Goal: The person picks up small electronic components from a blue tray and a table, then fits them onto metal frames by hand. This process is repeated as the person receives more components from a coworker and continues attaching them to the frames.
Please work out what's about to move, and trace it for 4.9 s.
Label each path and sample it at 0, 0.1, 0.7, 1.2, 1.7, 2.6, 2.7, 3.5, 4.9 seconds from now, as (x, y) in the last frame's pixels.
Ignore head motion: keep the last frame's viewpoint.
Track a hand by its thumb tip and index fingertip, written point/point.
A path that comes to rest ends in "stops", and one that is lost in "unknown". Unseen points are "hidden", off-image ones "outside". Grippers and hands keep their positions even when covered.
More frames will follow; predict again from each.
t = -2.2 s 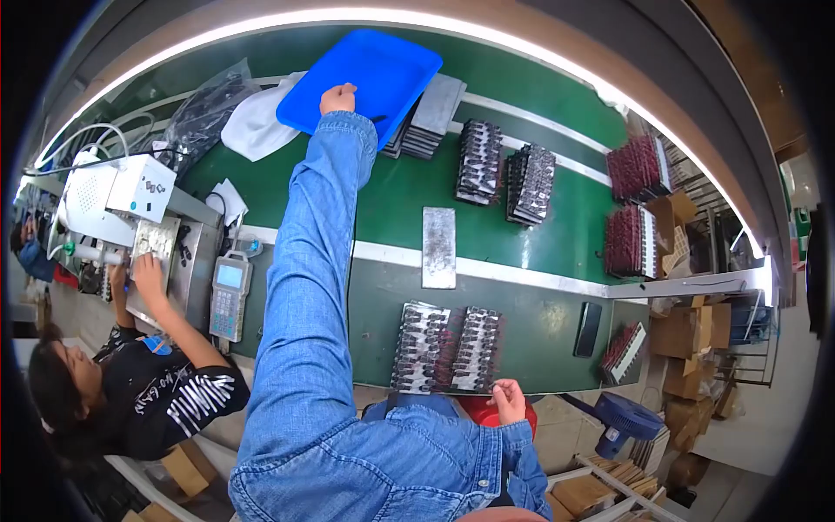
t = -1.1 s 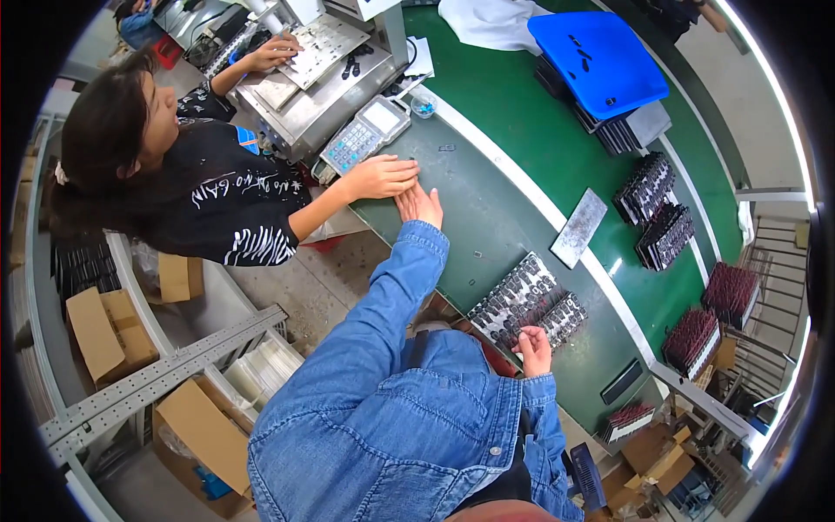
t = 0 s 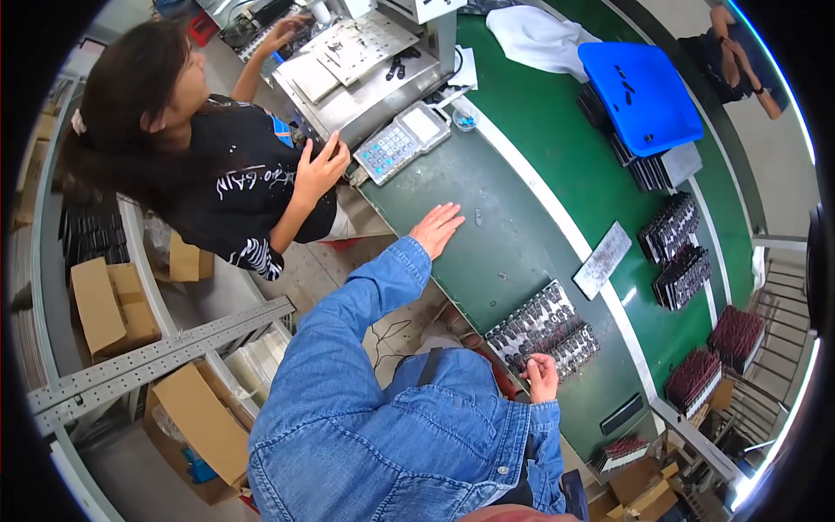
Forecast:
blue plastic tray: (639, 94) (639, 94) (639, 94) (639, 94) (639, 94) (653, 101) (652, 104) (675, 115) (738, 253)
left hand: (455, 233)/(465, 217) (455, 233)/(465, 214) (468, 249)/(485, 223) (429, 261)/(433, 244) (443, 249)/(425, 245) (613, 48)/(618, 66) (609, 51)/(610, 68) (650, 119)/(642, 128) (723, 220)/(721, 221)

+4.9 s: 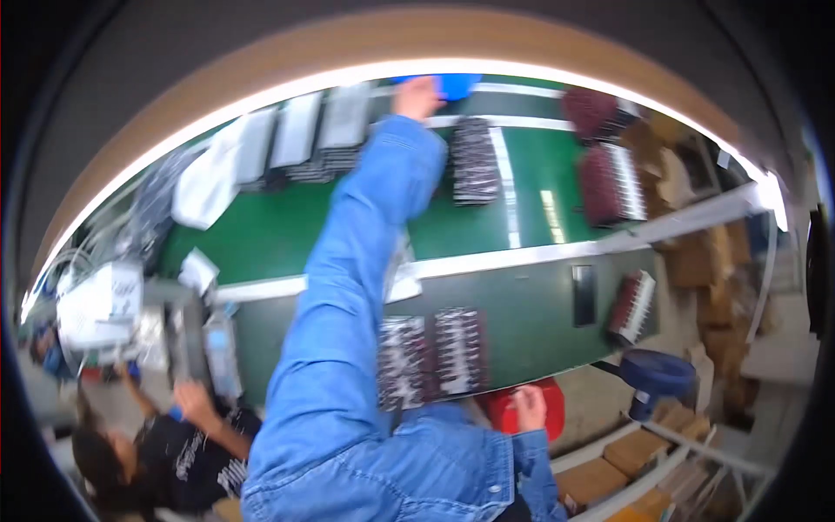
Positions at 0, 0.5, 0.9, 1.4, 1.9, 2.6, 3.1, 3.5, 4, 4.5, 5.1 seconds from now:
blue plastic tray: (446, 85) (274, 193) (274, 193) hidden hidden hidden hidden hidden hidden hidden hidden
small black component: hidden (270, 334) (270, 327) (204, 310) (375, 393) (391, 393) (385, 394) (394, 386) (395, 382) (398, 385) (401, 385)
left hand: (427, 75)/(431, 76) (285, 348)/(274, 344) (271, 327)/(268, 324) (214, 319)/(209, 304) (372, 396)/(372, 388) (390, 395)/(397, 385) (380, 396)/(387, 385) (389, 391)/(395, 378) (391, 387)/(396, 373) (392, 387)/(396, 372) (399, 389)/(405, 373)
right hand: (515, 383)/(517, 379) (455, 363)/(453, 359) (450, 368)/(449, 362) (465, 354)/(467, 351) (450, 377)/(452, 373) (446, 383)/(444, 379) (447, 385)/(445, 378) (448, 386)/(443, 378) (434, 372)/(432, 365) (409, 385)/(408, 380) (412, 379)/(412, 375)

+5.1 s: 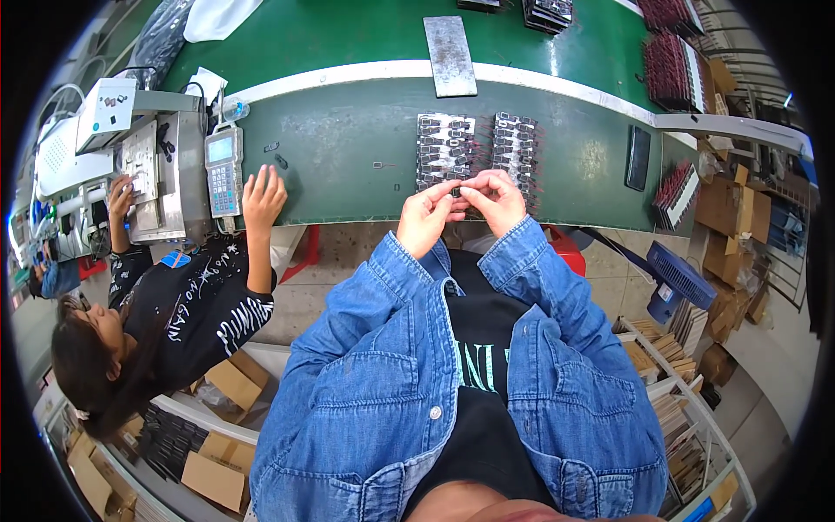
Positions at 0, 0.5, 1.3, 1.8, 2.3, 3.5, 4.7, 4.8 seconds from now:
small black component: (455, 192) (461, 201) (462, 201) (462, 202) (472, 210) (516, 259) stops
left hand: (451, 197)/(459, 181) (452, 205)/(460, 196) (455, 202)/(462, 194) (456, 203)/(463, 195) (465, 209)/(469, 204) (511, 266)/(513, 262) (506, 253)/(511, 261) (507, 253)/(511, 260)
right hand: (469, 188)/(469, 183) (470, 201)/(470, 196) (474, 207)/(475, 197) (474, 209)/(477, 200) (478, 215)/(480, 204) (523, 259)/(520, 257) (525, 271)/(524, 259) (525, 270)/(524, 259)

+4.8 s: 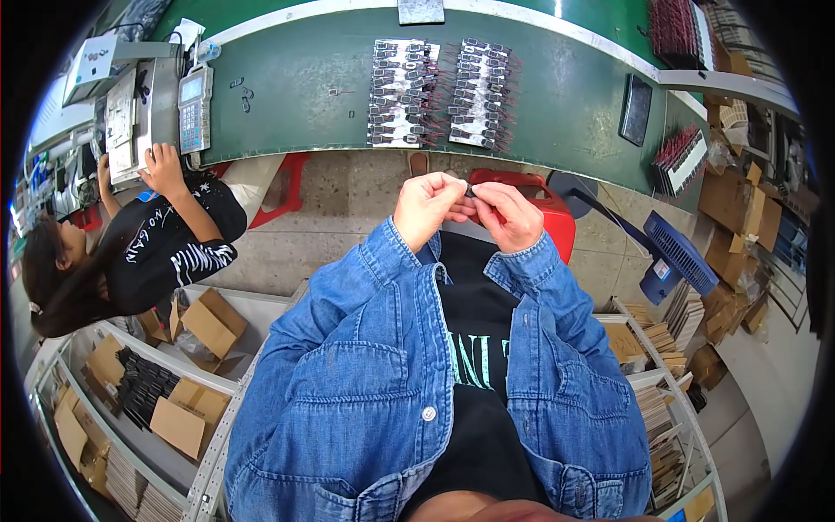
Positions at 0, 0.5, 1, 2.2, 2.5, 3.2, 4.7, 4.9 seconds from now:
small black component: (468, 191) (471, 188) (471, 190) (463, 158) (461, 140) (460, 133) hidden hidden
left hand: (460, 182)/(467, 191) (462, 181)/(467, 188) (460, 185)/(467, 192) (450, 163)/(451, 167) (452, 147)/(452, 152) (448, 147)/(446, 150) (457, 155)/(459, 121) (449, 164)/(454, 135)
right hand: (482, 204)/(480, 189) (483, 199)/(484, 186) (482, 202)/(484, 192) (470, 168)/(473, 159) (471, 139)/(471, 134) (474, 129)/(472, 122) (507, 115)/(491, 90) (521, 129)/(513, 106)

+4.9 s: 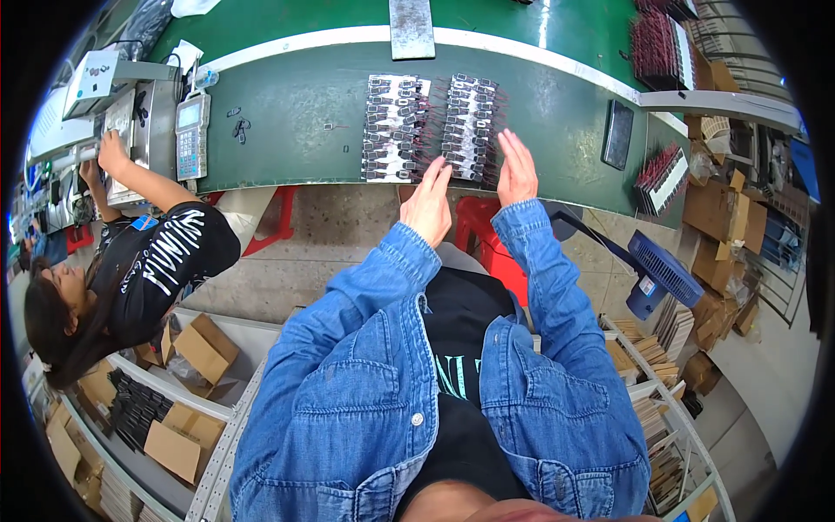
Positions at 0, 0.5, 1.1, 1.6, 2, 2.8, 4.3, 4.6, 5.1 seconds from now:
metal frame loaded with components: (468, 128) (468, 128) (468, 128) (468, 128) (474, 129) (476, 129) (395, 124) stops
right hand: (508, 161)/(500, 139) (487, 199)/(485, 187) (485, 191)/(484, 179) (495, 182)/(495, 177) (496, 183)/(495, 177) (493, 194)/(495, 187) (439, 158)/(437, 152) (424, 145)/(446, 126) (482, 105)/(489, 77)

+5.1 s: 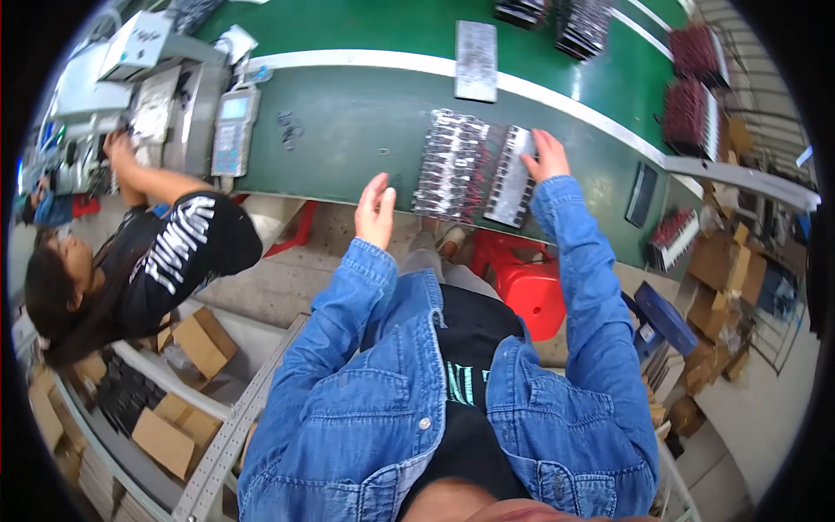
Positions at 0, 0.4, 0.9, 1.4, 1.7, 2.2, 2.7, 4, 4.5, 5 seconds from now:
tiny part with red wires: (384, 151) (386, 153) (424, 174) (485, 173) (502, 203) (500, 196) (498, 190) (500, 170) (516, 165) hidden
pile of small black components: (288, 129) (288, 129) (288, 129) (286, 128) (346, 132) (351, 130) (357, 128) stops
small black component: hidden hidden hidden hidden hidden hidden (416, 132) (493, 170) (510, 164) (503, 174)
left hand: (388, 190)/(383, 177) (382, 159)/(381, 150) (422, 180)/(419, 175) (310, 113)/(283, 107) (370, 129)/(361, 104) (375, 137)/(381, 124) (411, 150)/(410, 140) (491, 179)/(492, 164) (502, 174)/(505, 160) (496, 176)/(499, 174)
right hand: (528, 154)/(538, 128) (493, 146)/(495, 127) (437, 180)/(431, 163) (489, 173)/(490, 171) (504, 198)/(504, 196) (503, 201)/(503, 199) (501, 192)/(498, 189) (503, 173)/(504, 169) (514, 168)/(515, 162) (504, 183)/(506, 178)

